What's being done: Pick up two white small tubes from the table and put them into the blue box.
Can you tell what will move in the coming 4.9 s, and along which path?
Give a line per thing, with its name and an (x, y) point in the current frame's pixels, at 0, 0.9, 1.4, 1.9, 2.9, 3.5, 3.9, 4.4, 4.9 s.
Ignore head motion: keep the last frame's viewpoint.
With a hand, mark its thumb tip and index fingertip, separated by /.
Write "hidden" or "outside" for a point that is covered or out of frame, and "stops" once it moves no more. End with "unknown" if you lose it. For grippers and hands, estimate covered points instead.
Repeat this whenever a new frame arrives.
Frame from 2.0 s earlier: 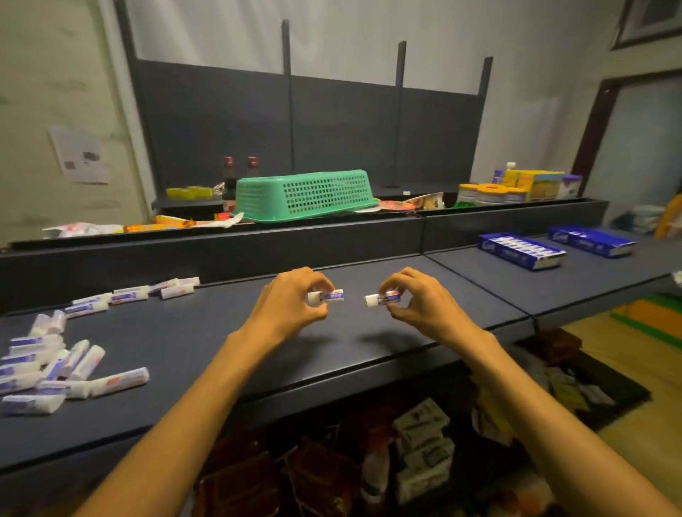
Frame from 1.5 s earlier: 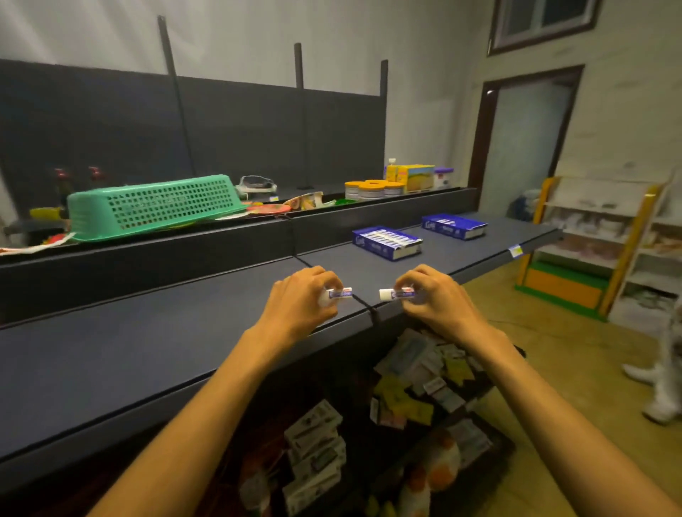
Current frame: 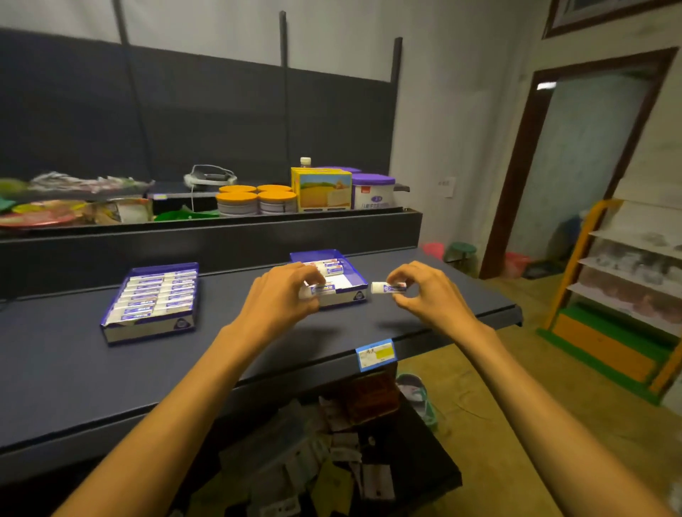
small white tube with blue label: (318, 290) (308, 265) (309, 266) (308, 266) (318, 260) (340, 269) (342, 277) stops
small white tube with blue label: (389, 287) (333, 265) (335, 272) stops
left hand: (320, 300)/(322, 283) (311, 273)/(310, 258) (311, 274)/(310, 259) (310, 274)/(308, 260) (320, 267)/(320, 254) (340, 274)/(337, 264) (339, 277)/(339, 271) (337, 276)/(337, 271) (336, 270)/(333, 262)
right hand: (394, 297)/(389, 285) (333, 270)/(329, 260) (337, 273)/(331, 265) (335, 275)/(330, 269) (340, 265)/(334, 253) (346, 269)/(340, 254) (346, 270)/(340, 254) (347, 270)/(340, 253) (347, 262)/(343, 249)

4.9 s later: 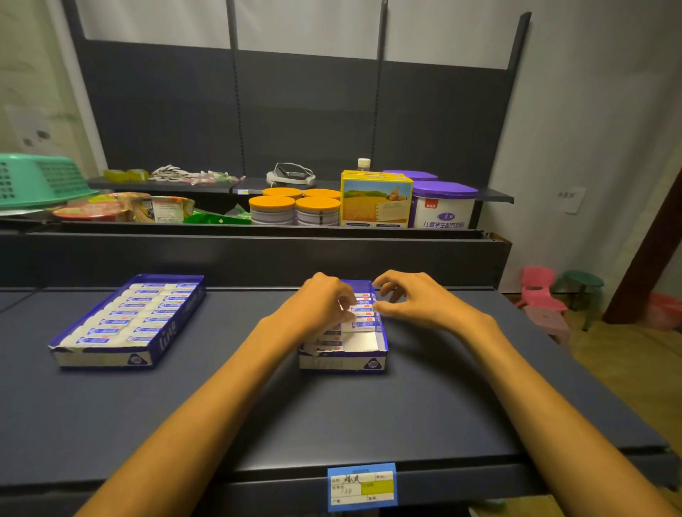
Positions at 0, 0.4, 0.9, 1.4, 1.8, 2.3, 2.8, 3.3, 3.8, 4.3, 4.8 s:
left hand: (356, 313)/(355, 301) (291, 301)/(286, 281) (121, 365)/(120, 323) outside outside outside outside outside outside outside outside
right hand: (372, 306)/(373, 285) (350, 306)/(350, 280) (191, 350)/(195, 306) outside outside outside outside outside outside outside outside

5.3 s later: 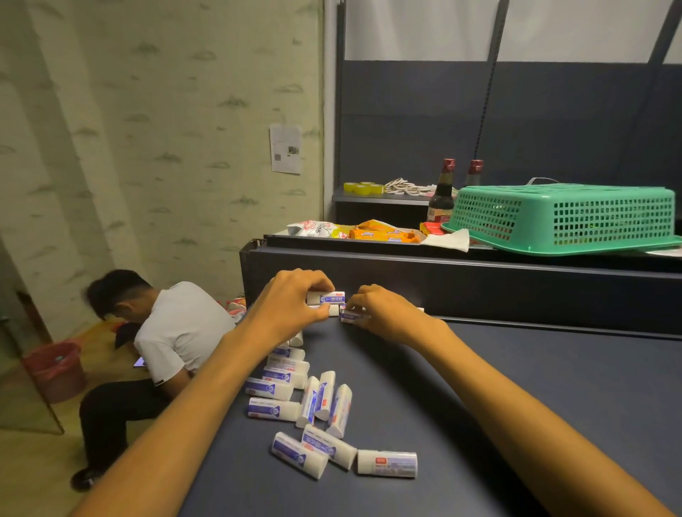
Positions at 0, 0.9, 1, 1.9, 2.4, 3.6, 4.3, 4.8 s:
small white tube with blue label: (326, 297) (326, 306) (329, 309) outside outside outside outside outside
small white tube with blue label: (355, 316) (384, 313) (390, 320) outside outside outside outside outside
left hand: (331, 312)/(333, 290) (328, 316)/(334, 295) (329, 318)/(337, 298) outside outside outside outside outside
right hand: (349, 321)/(346, 306) (384, 325)/(381, 308) (390, 331)/(386, 312) outside outside outside outside outside

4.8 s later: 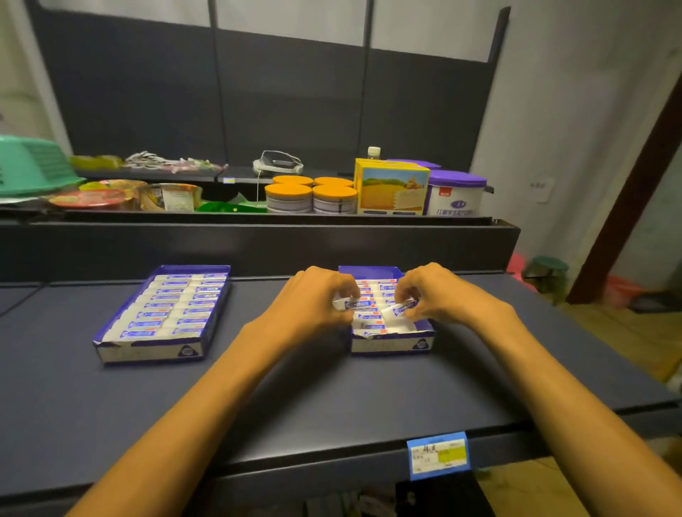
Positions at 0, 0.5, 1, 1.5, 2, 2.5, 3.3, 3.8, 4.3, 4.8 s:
small white tube with blue label: (354, 304) (358, 304) (363, 300) (406, 307) (404, 313) (402, 321) (401, 320) (401, 320) hidden hidden
left hand: (359, 313)/(358, 296) (361, 314)/(361, 297) (366, 308)/(368, 290) (410, 315)/(406, 296) (406, 320)/(404, 303) (396, 323)/(397, 306) (349, 282)/(342, 263) (177, 345)/(169, 307) outside unknown
right hand: (403, 314)/(396, 301) (398, 321)/(393, 306) (395, 310)/(387, 299) (412, 303)/(408, 297) (412, 302)/(408, 296) (411, 304)/(408, 296) (409, 287)/(405, 264) (268, 336)/(258, 292) outside outside

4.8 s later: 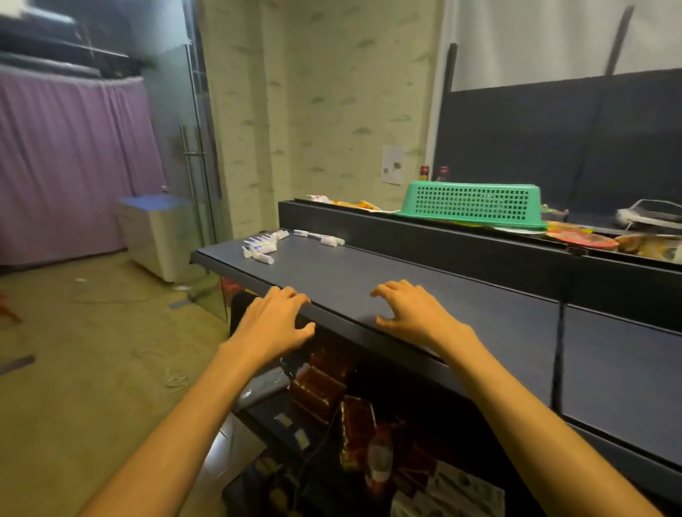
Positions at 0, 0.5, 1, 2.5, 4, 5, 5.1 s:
small white tube with blue label: (302, 233) (302, 233) (302, 233) (292, 224) (272, 224) (305, 231) (315, 234)
small white tube with blue label: hidden hidden (259, 230) hidden (262, 227) (287, 217) (295, 220)
left hand: (318, 320)/(312, 294) (268, 261)/(268, 247) (251, 235)/(256, 226) (281, 224)/(285, 216) (258, 220)/(264, 214) (285, 226)/(291, 220) (292, 229)/(300, 224)
right hand: (374, 315)/(370, 287) (311, 260)/(312, 242) (288, 241)/(293, 228) (308, 230)/(315, 221) (273, 237)/(278, 232) (303, 224)/(310, 221) (312, 228)/(318, 226)

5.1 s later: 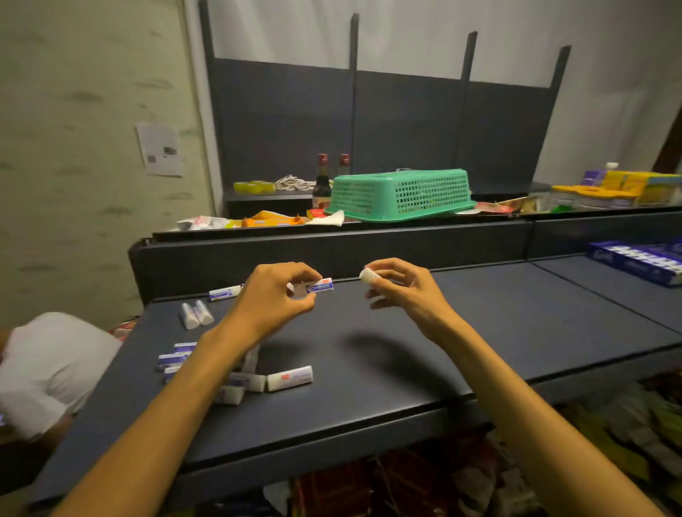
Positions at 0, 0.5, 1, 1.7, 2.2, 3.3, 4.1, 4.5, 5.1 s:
small white tube with blue label: (313, 287) (575, 305) outside outside outside outside outside outside outside
small white tube with blue label: (374, 280) (677, 321) outside outside outside outside outside outside outside
left hand: (313, 296)/(320, 281) (572, 316)/(584, 301) outside outside outside outside outside outside outside
right hand: (370, 280)/(366, 272) (655, 333)/(653, 314) outside outside outside outside outside outside outside

